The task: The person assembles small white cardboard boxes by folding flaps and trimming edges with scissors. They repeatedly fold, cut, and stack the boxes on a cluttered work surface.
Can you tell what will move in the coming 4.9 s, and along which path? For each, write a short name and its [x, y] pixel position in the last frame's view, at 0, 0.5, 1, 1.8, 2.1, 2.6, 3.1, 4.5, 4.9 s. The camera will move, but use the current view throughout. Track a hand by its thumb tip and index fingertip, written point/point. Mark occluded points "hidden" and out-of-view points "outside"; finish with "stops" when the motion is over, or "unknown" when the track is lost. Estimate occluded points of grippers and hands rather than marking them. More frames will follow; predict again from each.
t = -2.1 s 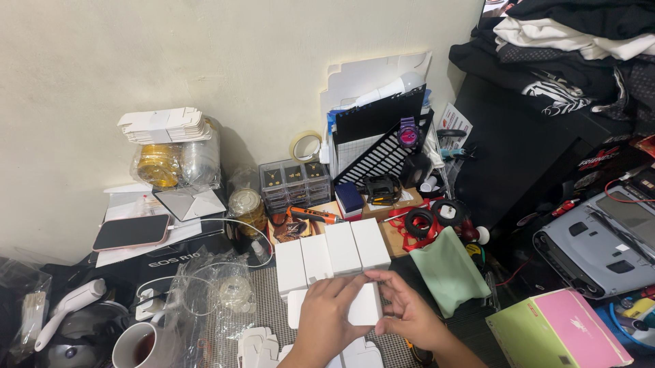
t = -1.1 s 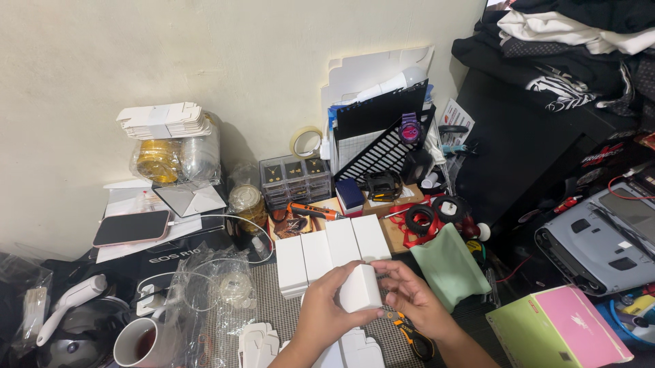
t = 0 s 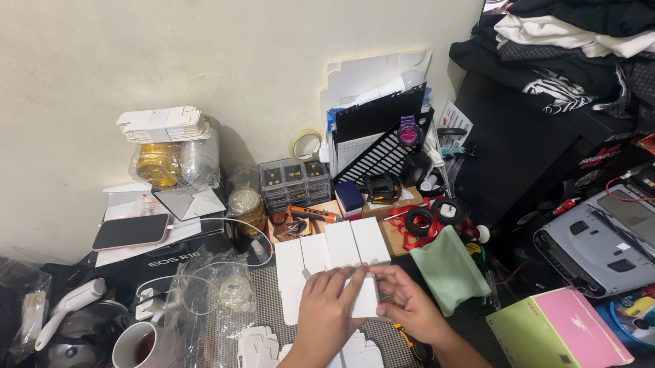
small white cardboard box: [360, 298] [353, 300] [363, 298] [370, 306] [368, 305] [368, 304] [371, 299] [376, 315] [373, 308]
left hand: [364, 318]/[363, 265] [363, 307]/[376, 278] [383, 342]/[355, 262] [355, 321]/[356, 278] [346, 319]/[352, 275] [356, 323]/[354, 275] [370, 322]/[356, 272] [374, 345]/[379, 295] [365, 317]/[377, 290]
right hand: [375, 310]/[370, 272] [373, 308]/[368, 270] [391, 304]/[374, 279] [383, 337]/[379, 277] [383, 324]/[380, 295] [380, 312]/[376, 297] [397, 303]/[389, 281] [409, 317]/[405, 311] [407, 308]/[395, 303]

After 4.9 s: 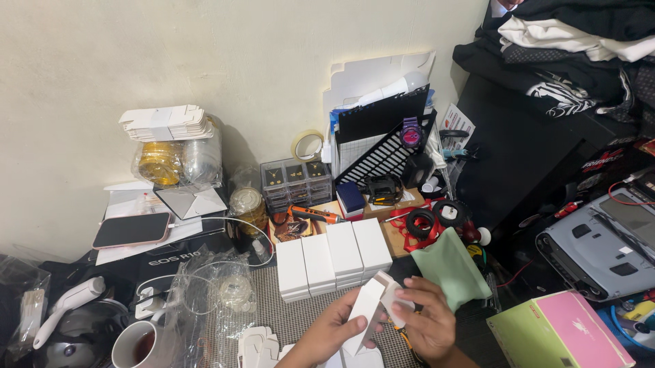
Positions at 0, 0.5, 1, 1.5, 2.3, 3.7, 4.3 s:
left hand: [365, 319]/[376, 292] [375, 341]/[379, 293] [375, 342]/[378, 293] [370, 345]/[370, 288] [373, 352]/[365, 289] [368, 331]/[356, 275] [364, 328]/[354, 275]
right hand: [406, 310]/[395, 306] [415, 298]/[410, 286] [414, 298]/[407, 296] [405, 304]/[393, 308] [402, 317]/[389, 318] [388, 329]/[379, 289] [384, 307]/[372, 268]

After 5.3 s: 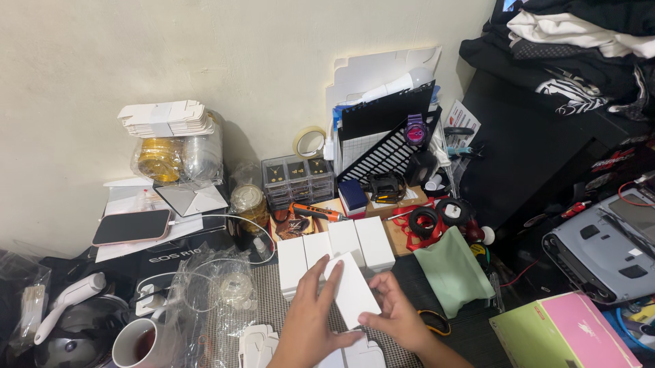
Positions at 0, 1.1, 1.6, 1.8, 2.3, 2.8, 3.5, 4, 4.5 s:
small white cardboard box: [352, 290] [320, 246] stops
flat white cardboard box blank: [357, 356] [357, 356] [357, 356] [357, 356] [357, 356] [357, 356] [359, 343] [411, 296] [375, 292]
left hand: [360, 340]/[339, 263] [316, 284]/[314, 221] [316, 285]/[314, 220] [317, 286]/[315, 221] [337, 302]/[322, 259] [336, 346]/[348, 330] [336, 357]/[339, 337] [344, 325]/[336, 288] [343, 308]/[343, 291]
right hand: [360, 319]/[369, 287] [357, 281]/[350, 249] [366, 262]/[366, 229] [369, 259]/[367, 228] [376, 292]/[377, 287] [368, 363]/[354, 334] [360, 348]/[363, 342] [439, 289]/[436, 294] [408, 294]/[399, 284]

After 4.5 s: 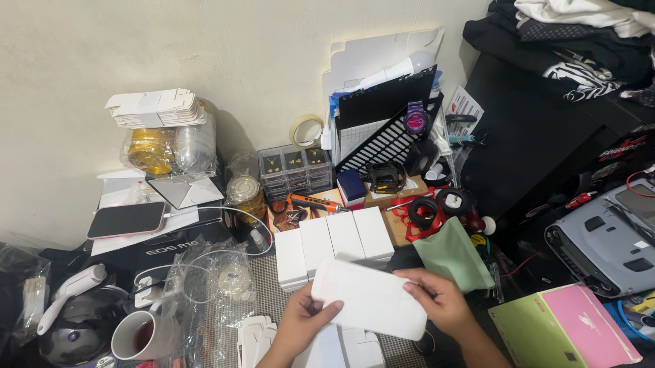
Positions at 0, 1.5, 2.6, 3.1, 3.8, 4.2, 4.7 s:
flat white cardboard box blank: [368, 298] [352, 304] [383, 289] [349, 262] [309, 240] [294, 231] [305, 229]
orange and black scissors: [424, 342] [424, 342] [424, 342] [424, 342] [405, 318] [412, 311] [368, 296]
left hand: [340, 304]/[340, 286] [339, 308]/[328, 299] [346, 301]/[331, 285] [363, 318]/[360, 287] [338, 288]/[331, 267] [328, 275]/[322, 259] [344, 271]/[335, 256]
right hand: [406, 288]/[397, 279] [382, 295]/[382, 272] [423, 284]/[428, 276] [390, 316]/[385, 302] [425, 340]/[424, 315] [419, 336]/[422, 315] [378, 329]/[367, 297]

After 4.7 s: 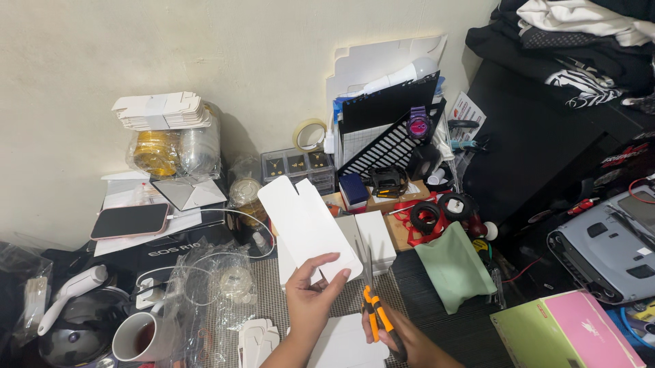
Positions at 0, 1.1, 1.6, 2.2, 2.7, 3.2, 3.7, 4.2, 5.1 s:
flat white cardboard box blank: [309, 231] [310, 233] [311, 234] [376, 249] [319, 222] [310, 226] stops
orange and black scissors: [372, 297] [370, 298] [369, 298] [431, 274] [376, 287] [362, 295] stops
left hand: [346, 273]/[337, 258] [346, 275]/[338, 259] [347, 276]/[340, 260] [373, 309]/[375, 297] [347, 274]/[340, 254] stops
right hand: [379, 332]/[368, 300] [377, 328]/[365, 301] [376, 327]/[360, 313] [387, 291]/[397, 278] [376, 312]/[361, 300] [362, 325]/[349, 314] [361, 323]/[350, 310] [360, 322]/[351, 316] [363, 321]/[351, 318]

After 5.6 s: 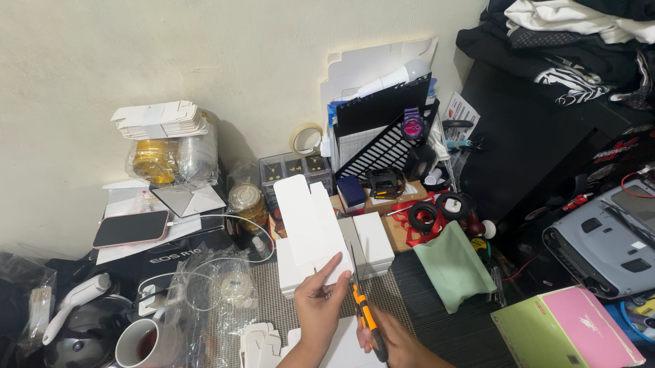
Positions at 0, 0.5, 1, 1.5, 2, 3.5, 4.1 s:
flat white cardboard box blank: [311, 230] [309, 230] [326, 230] [373, 324] [387, 252] [312, 224] [313, 226]
orange and black scissors: [359, 296] [359, 297] [379, 283] [406, 271] [439, 253] [358, 293] [358, 294]
left hand: [348, 275]/[338, 254] [347, 276]/[338, 255] [353, 284]/[349, 265] [343, 306]/[346, 295] [385, 325]/[379, 283] [346, 274]/[334, 249] [347, 277]/[335, 252]
right hand: [366, 323]/[356, 323] [365, 324]/[355, 324] [380, 313]/[367, 309] [405, 317]/[395, 302] [405, 269]/[417, 261] [366, 325]/[352, 310] [366, 325]/[354, 324]

